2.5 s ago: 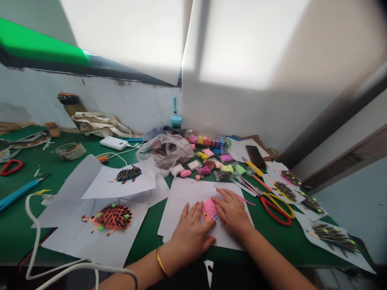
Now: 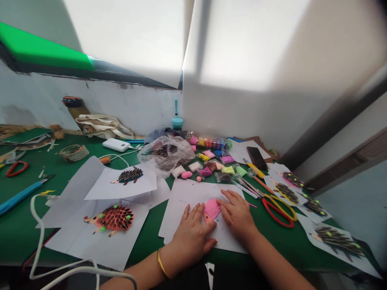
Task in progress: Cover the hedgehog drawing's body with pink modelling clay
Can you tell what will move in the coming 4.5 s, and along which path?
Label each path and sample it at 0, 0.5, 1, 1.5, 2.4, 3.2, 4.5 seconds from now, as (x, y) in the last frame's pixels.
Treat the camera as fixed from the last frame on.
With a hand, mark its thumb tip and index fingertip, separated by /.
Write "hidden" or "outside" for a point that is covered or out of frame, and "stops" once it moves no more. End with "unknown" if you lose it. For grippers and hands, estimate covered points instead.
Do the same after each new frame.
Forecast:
right hand: (222, 207)/(216, 202) (217, 213)/(211, 209) (218, 211)/(212, 204) (216, 213)/(209, 205) (215, 212)/(210, 202) (217, 209)/(214, 200) (219, 210)/(216, 201)

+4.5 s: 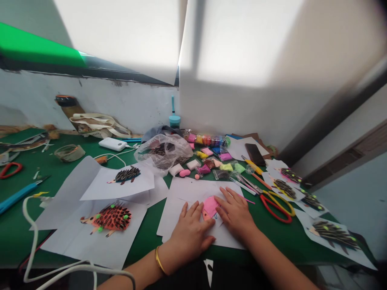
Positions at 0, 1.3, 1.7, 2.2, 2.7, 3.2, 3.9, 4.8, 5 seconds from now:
right hand: (217, 207)/(214, 199) (216, 208)/(214, 195) (213, 210)/(211, 198) (215, 209)/(212, 197) (218, 212)/(213, 207) (222, 207)/(216, 202) (222, 206)/(216, 199) (221, 213)/(213, 206) (219, 214)/(211, 207)

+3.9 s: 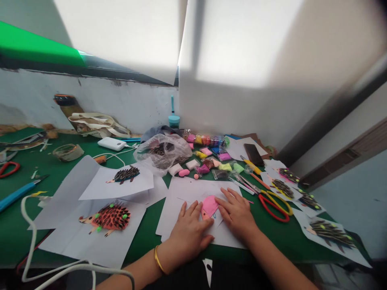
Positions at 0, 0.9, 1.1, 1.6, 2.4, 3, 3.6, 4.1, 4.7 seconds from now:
right hand: (221, 206)/(215, 199) (220, 212)/(212, 206) (218, 214)/(210, 207) (214, 218)/(206, 208) (216, 212)/(210, 202) (213, 214)/(209, 200) (217, 211)/(210, 203) (225, 201)/(219, 193) (225, 191)/(219, 190)

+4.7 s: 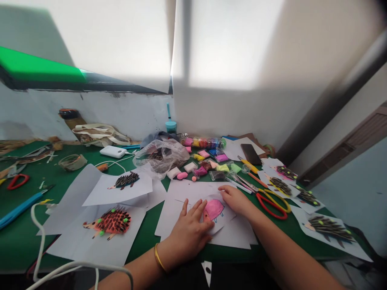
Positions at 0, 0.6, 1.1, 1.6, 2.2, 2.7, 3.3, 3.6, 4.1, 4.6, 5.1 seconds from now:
hedgehog drawing with pink clay: (213, 210) (216, 205) (209, 201) (206, 211) (206, 211) (208, 209) (209, 209) (205, 209) (205, 206) (206, 209) (208, 212)
left hand: (209, 239)/(213, 226) (212, 240)/(216, 219) (196, 184)/(199, 181) (199, 198)/(203, 195) (199, 197)/(202, 196) (199, 194)/(202, 193) (201, 192)/(201, 189) (204, 200)/(203, 200) (201, 195)/(200, 200) (203, 199)/(198, 205) (199, 199)/(204, 197)
right hand: (222, 192)/(217, 191) (222, 188)/(225, 197) (222, 189)/(224, 198) (215, 208)/(209, 203) (211, 209)/(205, 205) (218, 200)/(212, 188) (216, 195)/(212, 198) (209, 195)/(204, 197) (210, 197)/(207, 195) (208, 197)/(205, 196) (214, 201)/(213, 196)

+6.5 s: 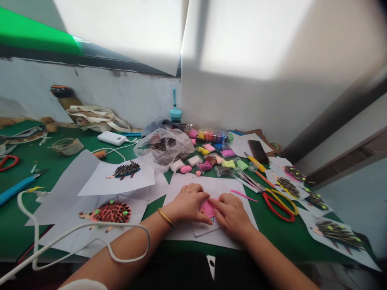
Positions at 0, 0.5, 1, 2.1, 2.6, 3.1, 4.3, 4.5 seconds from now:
right hand: (216, 209)/(210, 201) (221, 205)/(215, 199) (221, 205)/(215, 200) (225, 204)/(219, 200) (226, 205)/(219, 200) (227, 209)/(220, 202) (230, 212)/(223, 209) (230, 212)/(223, 211)

